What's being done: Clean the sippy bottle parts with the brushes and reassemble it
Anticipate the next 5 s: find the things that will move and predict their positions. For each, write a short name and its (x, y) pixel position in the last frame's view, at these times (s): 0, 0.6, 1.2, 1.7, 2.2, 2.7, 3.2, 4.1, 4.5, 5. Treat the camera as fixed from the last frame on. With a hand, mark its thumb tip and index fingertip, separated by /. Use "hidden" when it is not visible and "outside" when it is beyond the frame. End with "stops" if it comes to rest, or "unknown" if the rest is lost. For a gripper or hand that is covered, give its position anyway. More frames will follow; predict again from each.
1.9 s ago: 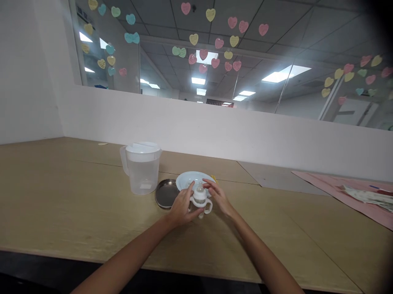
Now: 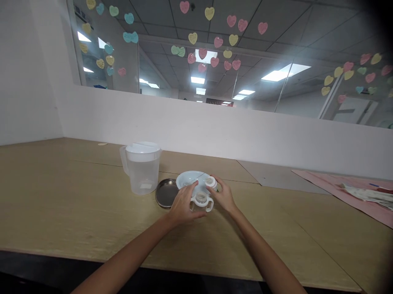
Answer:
translucent lidded pitcher: (143, 168) (143, 168) (143, 168) (147, 164) (162, 162) (175, 164) (147, 165) stops
white collar with nipple: (211, 182) (213, 188) (208, 191) (202, 191) stops
yellow sponge brush with green handle: (215, 179) (215, 179) (215, 179) (215, 179) (215, 179) (215, 179) (215, 179) (218, 184) (222, 183) (225, 176)
weighted straw with disc: (202, 177) (204, 181) (201, 180) (201, 180) (201, 180) (201, 180) (201, 180) hidden hidden (190, 184)
left hand: (206, 213)/(198, 183) (209, 181)/(212, 178) (169, 168)/(159, 157) (162, 168)/(137, 159) (174, 175)/(165, 160) (179, 181)/(163, 164) (161, 168)/(132, 165) (201, 188)/(198, 195) (192, 190)/(192, 191) (186, 186)/(194, 186)
right hand: (208, 187)/(210, 176) (209, 194)/(210, 183) (207, 189)/(208, 188) (209, 189)/(211, 184) (210, 189)/(211, 185) (210, 188)/(210, 186) (218, 186)/(218, 185) (223, 198)/(219, 190) (225, 194)/(223, 187) (229, 187)/(227, 181)

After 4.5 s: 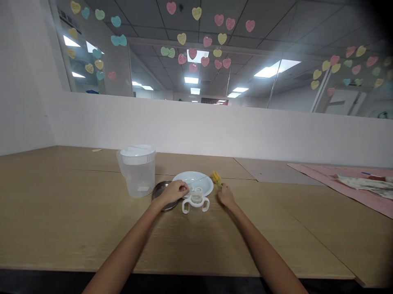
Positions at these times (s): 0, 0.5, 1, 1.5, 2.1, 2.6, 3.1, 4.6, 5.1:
yellow sponge brush with green handle: (219, 182) (221, 174) (207, 170) (196, 181) (199, 177) (202, 178) (208, 178) (199, 179) (204, 178)
weighted straw with disc: hidden (187, 185) (181, 178) (180, 174) (180, 176) (164, 189) hidden (175, 183) (166, 181)
left hand: (188, 191)/(188, 192) (181, 187)/(189, 187) (184, 181)/(183, 177) (180, 176)/(181, 174) (180, 176)/(181, 176) (168, 181)/(166, 182) (171, 180)/(172, 179) (181, 182)/(181, 174) (169, 179)/(171, 174)
right hand: (222, 193)/(220, 186) (225, 186)/(224, 179) (216, 182)/(213, 180) (208, 190)/(205, 188) (210, 186)/(208, 184) (217, 187)/(213, 181) (226, 174)/(226, 178) (217, 177)/(217, 179) (223, 178)/(224, 180)

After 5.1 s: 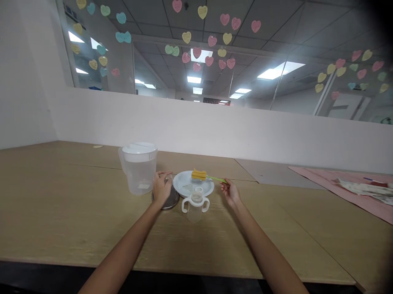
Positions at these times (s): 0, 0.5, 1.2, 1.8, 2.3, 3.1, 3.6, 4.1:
yellow sponge brush with green handle: (206, 177) (206, 180) (202, 182) (199, 183) (205, 177) (206, 177) (213, 181) (209, 186)
weighted straw with disc: (167, 180) (168, 183) (161, 193) (161, 193) (161, 193) hidden hidden hidden
clear bottle cap: (188, 188) (188, 188) (187, 189) (185, 186) (182, 183) (169, 182) (169, 191) (171, 193)
left hand: (170, 178)/(172, 172) (168, 184)/(169, 176) (189, 189)/(190, 192) (192, 189)/(191, 193) (186, 183)/(187, 178) (175, 179)/(175, 178) (171, 192)/(172, 192) (173, 186)/(175, 186)
right hand: (224, 178)/(225, 180) (223, 180)/(224, 181) (219, 180)/(219, 181) (217, 181)/(217, 182) (221, 178)/(221, 180) (225, 177)/(225, 179) (234, 176)/(233, 180) (224, 178)/(223, 181)

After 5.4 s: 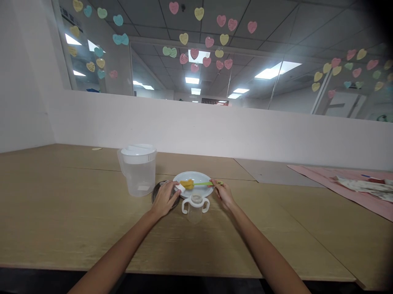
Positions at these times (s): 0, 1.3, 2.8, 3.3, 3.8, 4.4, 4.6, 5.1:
white collar with nipple: (180, 189) (162, 183) (169, 196) stops
yellow sponge brush with green handle: (195, 185) (204, 173) (213, 168) (218, 165) (221, 165) (221, 167) (219, 172) (214, 175)
thin wire straw brush: hidden hidden hidden hidden hidden (203, 170) (201, 173) (198, 179)
left hand: (179, 191)/(179, 185) (166, 184)/(166, 179) unknown
right hand: (213, 179)/(210, 181) (222, 176)/(221, 177) (230, 173)/(229, 174) (233, 173)/(234, 174) (235, 174)/(236, 175) (235, 176)/(236, 177) (234, 176)/(234, 179) (230, 176)/(231, 180)

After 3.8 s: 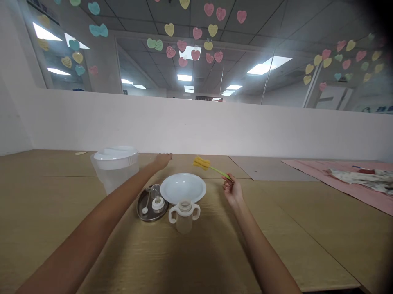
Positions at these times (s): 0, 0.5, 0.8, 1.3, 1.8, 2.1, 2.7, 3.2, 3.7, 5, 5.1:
two-handled sippy bottle: (184, 216) (184, 216) (184, 216) (185, 218) (182, 203) (168, 186) (168, 178) (188, 222) (185, 224) stops
yellow sponge brush with green handle: (210, 167) (211, 169) (208, 175) (203, 178) (208, 176) (193, 181) (202, 168) (210, 202) (208, 205) stops
weighted straw with disc: (147, 202) (147, 202) (147, 202) (147, 202) (147, 202) (147, 202) (147, 202) (147, 202) (147, 190) (170, 194) (170, 193)
thin wire straw brush: hidden (193, 172) (191, 175) (187, 182) (182, 191) (182, 191) (182, 191) (182, 191) (179, 193) (157, 166) (158, 165)
left hand: (172, 163)/(172, 161) (187, 179)/(188, 185) (189, 199)/(193, 190) (184, 204)/(186, 206) (186, 210)/(182, 188) (179, 191)/(176, 176) (178, 179)/(169, 168) (192, 231)/(189, 203) (149, 190)/(150, 186) (174, 193)/(179, 196) (173, 193)/(179, 194)
right hand: (228, 175)/(229, 175) (228, 177)/(229, 178) (227, 177)/(227, 180) (223, 177)/(224, 181) (223, 173)/(223, 177) (221, 172)/(218, 175) (229, 170)/(227, 172) (213, 200)/(214, 200) (192, 185)/(189, 183) (177, 172)/(177, 156) (178, 171)/(177, 156)

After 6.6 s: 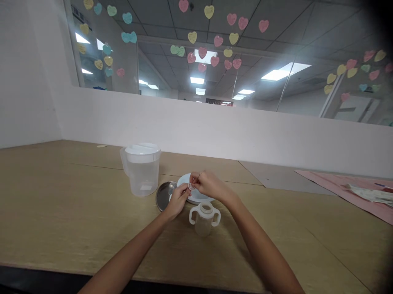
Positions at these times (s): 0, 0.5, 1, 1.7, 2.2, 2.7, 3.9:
white collar with nipple: hidden hidden hidden hidden hidden (177, 198) (180, 185)
weighted straw with disc: (189, 187) (187, 185) (187, 184) (188, 187) (187, 183) (200, 176) (202, 184)
thin wire straw brush: (193, 180) hidden hidden (204, 178) (200, 184) (196, 190) (196, 190)
left hand: (191, 188)/(192, 195) (190, 185)/(189, 193) (189, 185)/(191, 190) (189, 187)/(190, 185) (187, 187)/(188, 185) (174, 194)/(179, 190) (174, 185)/(175, 183)
right hand: (195, 184)/(191, 185) (189, 174)/(187, 179) (188, 172)/(188, 177) (216, 163)/(213, 167) (187, 185)/(188, 184) (203, 175)/(202, 175) (198, 183)/(198, 180)

